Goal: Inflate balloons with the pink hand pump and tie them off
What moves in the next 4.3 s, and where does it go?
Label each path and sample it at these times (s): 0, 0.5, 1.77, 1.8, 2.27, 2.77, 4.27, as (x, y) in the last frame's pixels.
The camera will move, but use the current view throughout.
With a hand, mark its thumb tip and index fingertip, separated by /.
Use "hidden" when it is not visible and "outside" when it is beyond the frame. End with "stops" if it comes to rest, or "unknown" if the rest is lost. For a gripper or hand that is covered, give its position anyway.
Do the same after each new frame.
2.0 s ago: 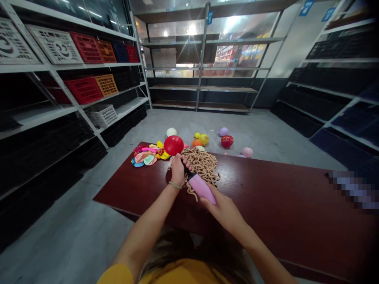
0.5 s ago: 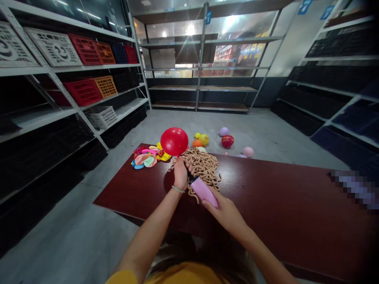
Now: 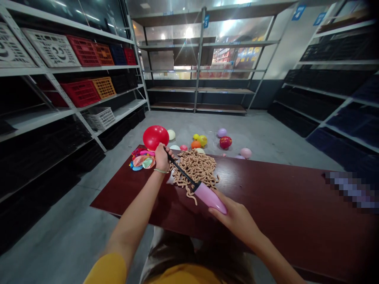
red balloon: (156, 137) (168, 142) (160, 140) (161, 142) (170, 143) hidden (169, 126)
pink hand pump: (206, 196) (197, 187) (211, 200) (210, 199) (202, 190) (210, 195) (221, 203)
left hand: (165, 143)/(165, 147) (175, 151)/(175, 155) (169, 148)/(170, 154) (169, 149)/(171, 155) (178, 154)/(180, 161) unknown
right hand: (213, 208)/(211, 190) (201, 198)/(200, 183) (217, 213)/(213, 194) (215, 211)/(211, 193) (206, 203)/(204, 187) (214, 204)/(211, 189) (226, 216)/(222, 199)

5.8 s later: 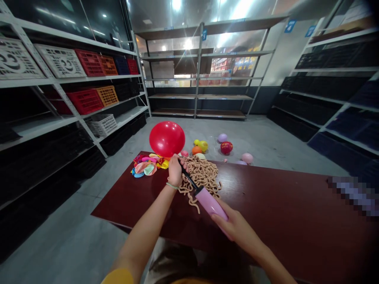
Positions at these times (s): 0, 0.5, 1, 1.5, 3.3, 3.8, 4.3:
red balloon: hidden (162, 150) (163, 146) (157, 150) (155, 149) (166, 148) (212, 140)
pink hand pump: (208, 201) (204, 202) (216, 212) (206, 205) (201, 174) (203, 175) (203, 178)
right hand: (213, 214)/(210, 196) (208, 211)/(206, 197) (221, 227)/(217, 206) (210, 217)/(208, 200) (207, 182)/(205, 170) (211, 176)/(208, 164) (196, 163)/(178, 152)

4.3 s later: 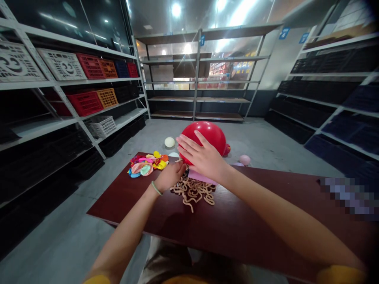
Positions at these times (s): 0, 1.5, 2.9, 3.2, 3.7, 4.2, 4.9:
red balloon: (204, 140) (221, 160) (217, 152) (217, 152) (213, 150) (188, 142) (168, 158)
left hand: (188, 166)/(183, 170) (189, 165)/(184, 164) (183, 169)/(182, 169) (187, 168)/(183, 172) (190, 177)/(188, 179) (170, 162)/(168, 165) (148, 167)/(146, 170)
right hand: (189, 162)/(171, 152) (196, 161)/(193, 162) (193, 166)/(188, 164) (193, 168)/(188, 166) (192, 167)/(187, 166) (187, 166)/(175, 160) (181, 188)/(178, 187)

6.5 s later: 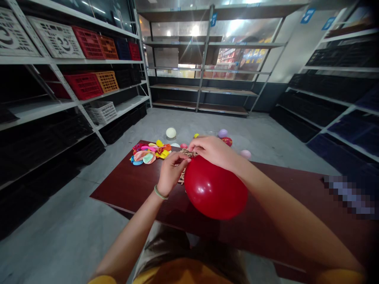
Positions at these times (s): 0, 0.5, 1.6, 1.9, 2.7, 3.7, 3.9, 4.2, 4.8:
red balloon: (216, 187) (210, 179) (211, 148) (212, 149) (209, 166) (221, 198) (220, 197) (221, 197) (214, 179)
piece of beige string: (190, 153) (190, 154) (191, 156) (192, 157) (204, 158) (204, 169) (202, 174) (199, 172) (203, 166)
left hand: (190, 160)/(190, 160) (192, 160)/(192, 162) (192, 149)/(188, 153) (191, 151)/(187, 155) (196, 170)/(201, 160) (208, 180)/(201, 187) (211, 185)/(204, 192) (206, 176)/(201, 189) (199, 167)/(200, 171)
right hand: (196, 148)/(192, 152) (195, 153)/(196, 152) (190, 174)/(190, 160) (196, 168)/(193, 164) (212, 153)/(212, 157) (203, 162)/(210, 172) (198, 165)/(207, 176) (204, 165)/(205, 171) (222, 165)/(215, 166)

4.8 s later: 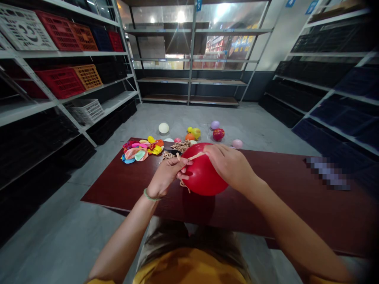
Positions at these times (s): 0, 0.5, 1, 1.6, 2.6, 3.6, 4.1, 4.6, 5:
red balloon: (204, 170) (203, 147) (202, 155) (202, 156) (191, 134) (203, 148) (202, 148) (206, 146) (203, 153)
piece of beige string: (193, 158) (193, 167) (195, 170) (195, 165) (193, 164) (197, 168) (198, 167) stops
left hand: (189, 159)/(191, 163) (191, 161)/(189, 163) (195, 166)/(192, 166) (190, 163)/(190, 163) (188, 164)/(190, 161) (192, 164)/(191, 164) stops
right hand: (211, 155)/(205, 157) (205, 162)/(202, 162) (195, 159)/(196, 163) (196, 161)/(198, 164) (198, 161)/(194, 162) (205, 161)/(204, 166) (209, 163)/(207, 167) (205, 162)/(200, 160) (209, 158)/(208, 163)

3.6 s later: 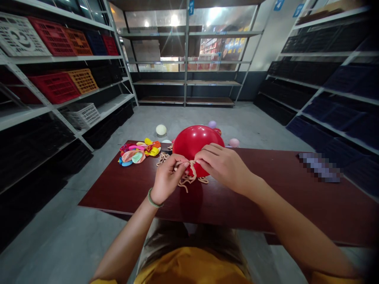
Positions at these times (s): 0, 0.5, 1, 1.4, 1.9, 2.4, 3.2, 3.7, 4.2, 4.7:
red balloon: (197, 148) (196, 148) (200, 145) (197, 152) (199, 148) (194, 155) (198, 141) (211, 135) (216, 133) (211, 117)
left hand: (187, 163)/(186, 164) (186, 161)/(183, 163) (187, 161)/(184, 163) (187, 160)/(185, 163) (185, 157)/(182, 161) (182, 160)/(181, 163) (187, 161)/(186, 164) (194, 163)/(192, 158) (202, 145)/(190, 126) (197, 118)/(197, 115)
right hand: (199, 159)/(199, 164) (203, 161)/(202, 166) (199, 160)/(195, 159) (203, 157)/(203, 162) (197, 162)/(195, 149) (202, 161)/(198, 164) (218, 149)/(225, 139) (224, 148)/(236, 131) (227, 148)/(241, 127) (226, 119)/(227, 111)

